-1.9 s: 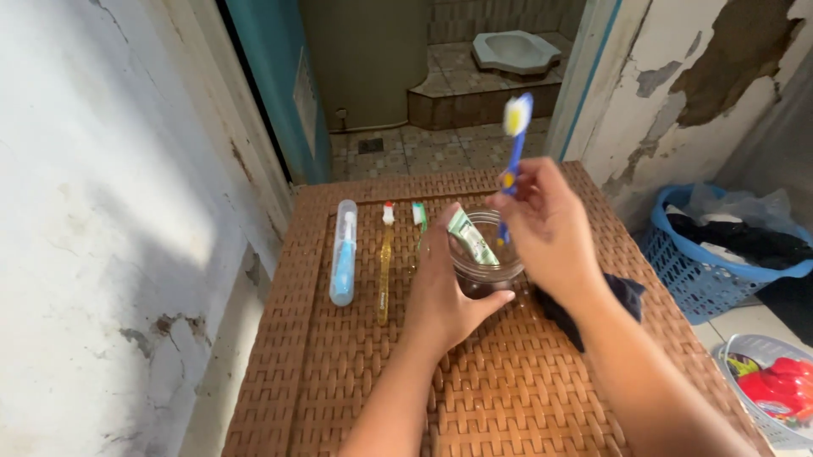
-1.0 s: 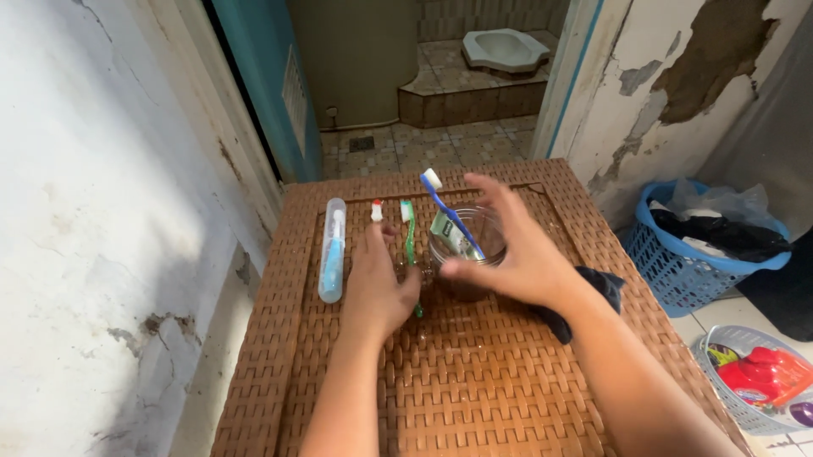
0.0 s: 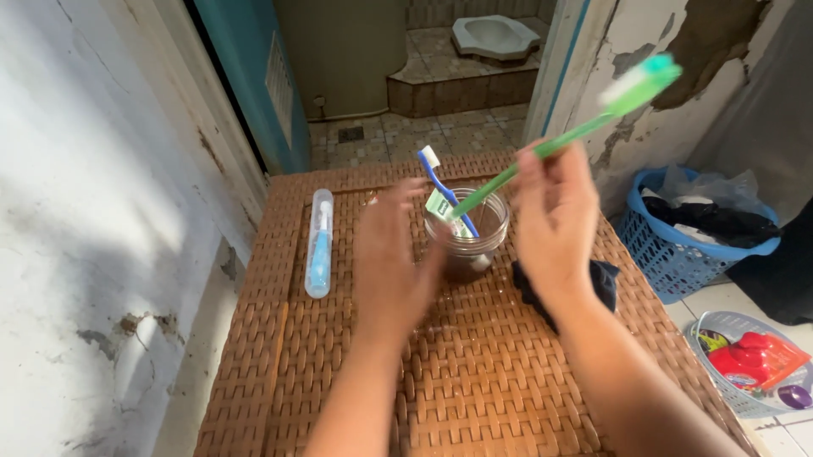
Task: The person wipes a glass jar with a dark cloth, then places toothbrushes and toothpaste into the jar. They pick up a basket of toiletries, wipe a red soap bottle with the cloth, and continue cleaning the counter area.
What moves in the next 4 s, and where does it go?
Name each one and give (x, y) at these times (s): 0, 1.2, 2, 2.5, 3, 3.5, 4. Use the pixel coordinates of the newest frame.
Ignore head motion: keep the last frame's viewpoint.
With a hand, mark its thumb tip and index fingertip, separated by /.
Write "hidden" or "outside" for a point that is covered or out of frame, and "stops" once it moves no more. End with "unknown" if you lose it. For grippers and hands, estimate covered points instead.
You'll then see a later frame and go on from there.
green toothbrush: (559, 142) (417, 185) stops
yellow toothbrush: hidden (538, 142) (429, 188) (407, 178) stops
toothbrush in clear case: (319, 244) (319, 244) (319, 244) (313, 236) (504, 163) (445, 188) (408, 204)
glass jar: (466, 235) (462, 234) (462, 235) (449, 227) (442, 233) (435, 240) (431, 239)
left hand: (441, 229)/(419, 193) (480, 233)/(432, 192) (476, 260)/(420, 216) (317, 262)/(287, 229) (478, 228)/(452, 184) (472, 263)/(399, 180) (458, 237)/(386, 182)
right hand: (521, 157)/(516, 162) (488, 178)/(483, 174) (461, 212)/(472, 201) (431, 266)/(471, 173) (464, 202)/(492, 139) (441, 227)/(463, 170) (433, 230)/(428, 179)

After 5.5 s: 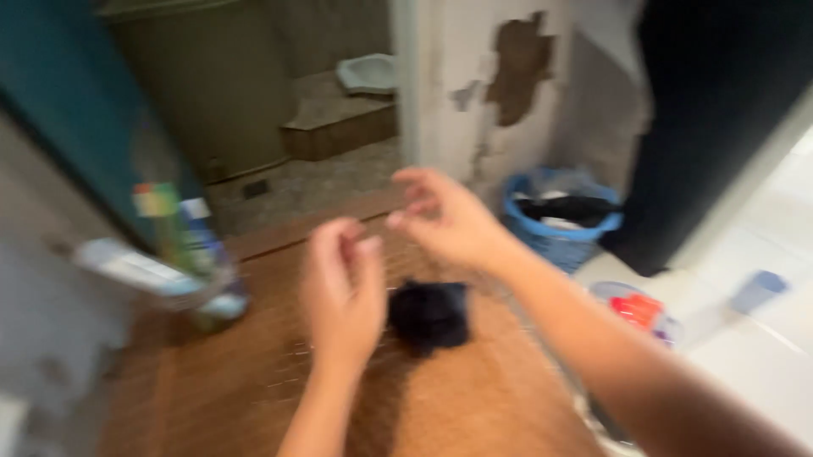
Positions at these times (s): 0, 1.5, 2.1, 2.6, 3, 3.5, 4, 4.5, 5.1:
pale blue toiletry basket: (635, 317) (679, 285) (641, 299) (387, 355) (270, 380) (251, 368) (256, 320) (145, 382) (154, 383)
red pump soap bottle: (631, 311) (631, 311) (631, 311) (631, 311) (631, 311) (405, 297) (438, 278) (440, 275) (407, 289)
left hand: (372, 247)/(355, 235) (649, 322)/(602, 282) (653, 348)/(588, 276) (323, 389)/(287, 375) (273, 383)/(155, 372) (320, 371)/(168, 371) (341, 371)/(190, 354) (178, 386)/(13, 443) (42, 414)/outside
right hand: (394, 226)/(399, 179) (754, 312)/(742, 332) (726, 295)/(713, 331) (477, 320)/(464, 355) (396, 321)/(380, 358) (428, 288)/(412, 294) (473, 243)/(469, 237) (455, 236)/(464, 219) (375, 281)/(386, 257)

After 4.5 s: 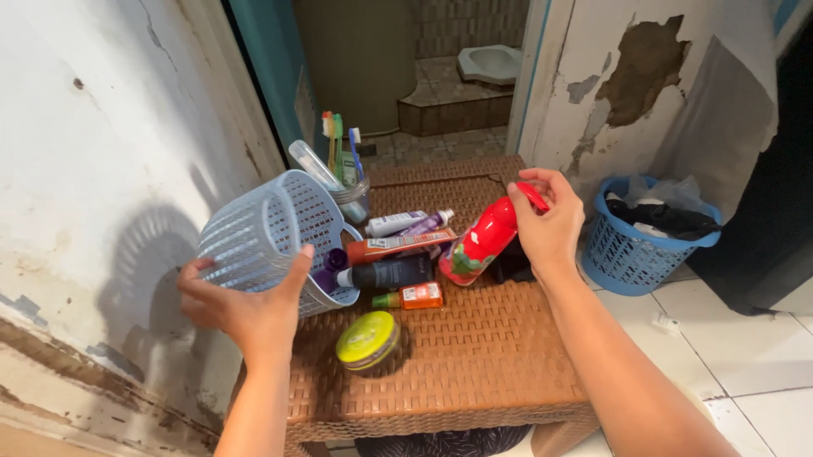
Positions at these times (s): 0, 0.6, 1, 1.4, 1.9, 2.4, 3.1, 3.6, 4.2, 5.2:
red pump soap bottle: (484, 240) (458, 240) (466, 239) (486, 248) (460, 242) (452, 253) (452, 253) hidden hidden hidden
dark cloth: (512, 264) (512, 264) (512, 264) (512, 264) (512, 264) (582, 225) (642, 353) (623, 356) (634, 372) (648, 393)
left hand: (303, 253)/(204, 262) (223, 247)/(185, 289) (253, 256)/(224, 288) (485, 298)/(422, 232) (475, 269)/(447, 231) (590, 249)/(564, 198) (618, 358)/(603, 347) (606, 386)/(609, 351) (608, 398)/(612, 390) (624, 402)/(628, 389)
right hand: (512, 190)/(522, 179) (447, 211)/(455, 198) (463, 202)/(461, 195) (488, 185)/(481, 186) (479, 221)/(478, 199) (580, 197)/(574, 204) (640, 367)/(653, 358) (621, 393)/(610, 361) (633, 412)/(623, 380) (647, 414)/(644, 393)

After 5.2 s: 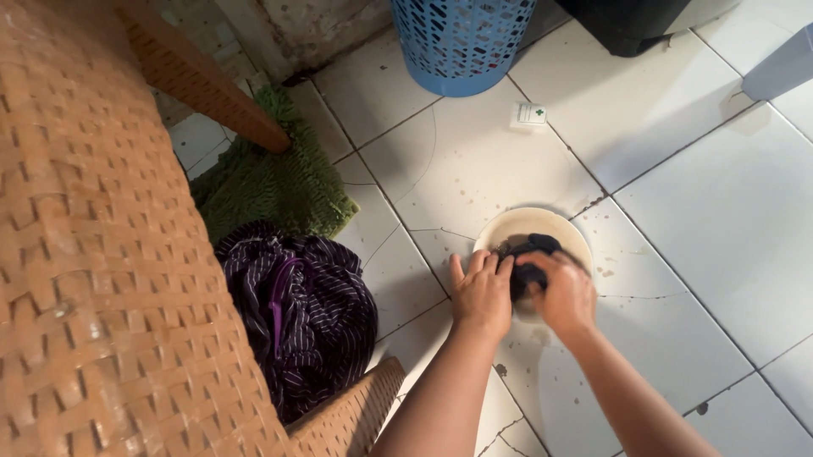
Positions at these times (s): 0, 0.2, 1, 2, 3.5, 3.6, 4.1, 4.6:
dark cloth: (528, 260) (531, 261) (539, 253) (582, 241) (567, 253) (570, 252) (546, 252) (540, 252)
left hand: (502, 280)/(508, 256) (504, 286)/(508, 266) (509, 291)/(499, 247) (530, 254)/(521, 228) (542, 262)/(545, 245) (549, 262)/(545, 241) (499, 233)/(514, 253) (520, 244)/(527, 283)
right hand: (531, 282)/(525, 257) (538, 275)/(541, 262) (522, 288)/(526, 251) (623, 258)/(622, 251) (565, 227)/(555, 243) (576, 233)/(558, 240) (565, 257)/(584, 240) (545, 241)/(547, 263)

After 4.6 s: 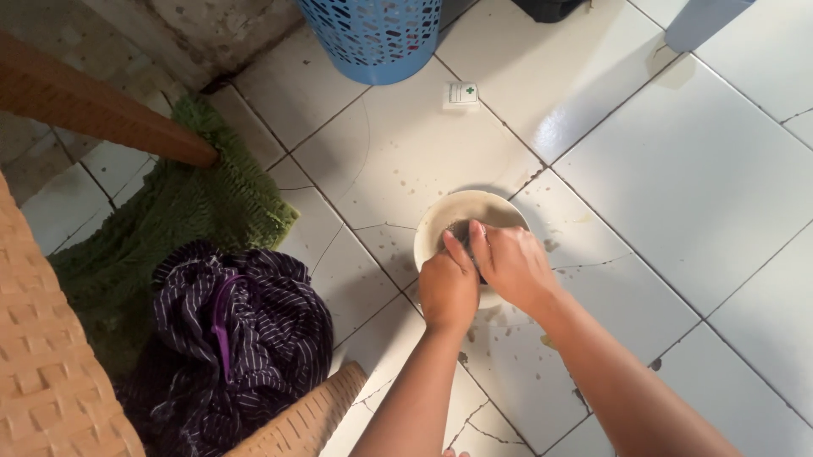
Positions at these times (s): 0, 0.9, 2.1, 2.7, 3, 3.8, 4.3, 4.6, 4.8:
dark cloth: (467, 244) (494, 249) outside outside hidden hidden hidden hidden hidden
left hand: (456, 236)/(472, 273) (477, 233)/(463, 223) outside outside outside outside outside outside outside
right hand: (478, 230)/(486, 251) (503, 238)/(499, 219) outside outside unknown

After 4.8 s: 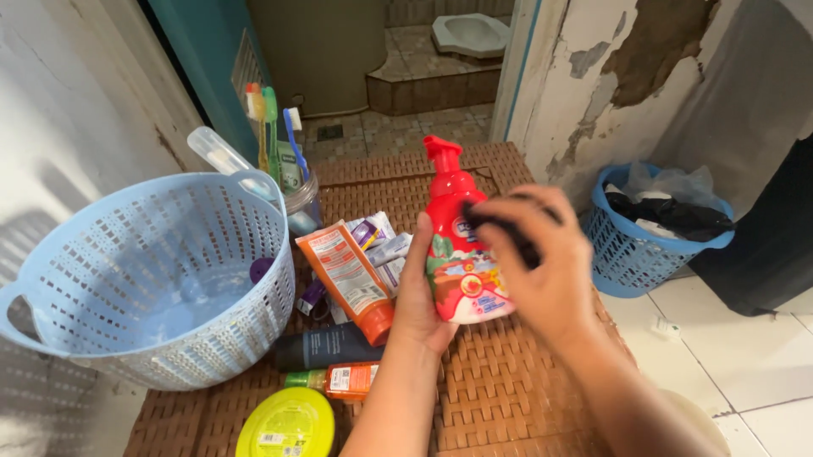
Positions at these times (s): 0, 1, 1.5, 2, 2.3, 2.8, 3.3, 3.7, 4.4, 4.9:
red pump soap bottle: (462, 241) (441, 236) (450, 244) (461, 223) (457, 199) hidden hidden hidden hidden hidden
dark cloth: (511, 234) (486, 239) (474, 246) (427, 267) (446, 221) hidden hidden hidden hidden hidden
left hand: (419, 221)/(463, 217) (399, 214)/(445, 212) (412, 230)/(462, 220) (412, 221)/(442, 213) (404, 188)/(456, 178) unknown
right hand: (479, 234)/(480, 204) (469, 244)/(478, 218) (480, 271)/(483, 219) (449, 275)/(424, 233) (478, 250)/(452, 198) unknown

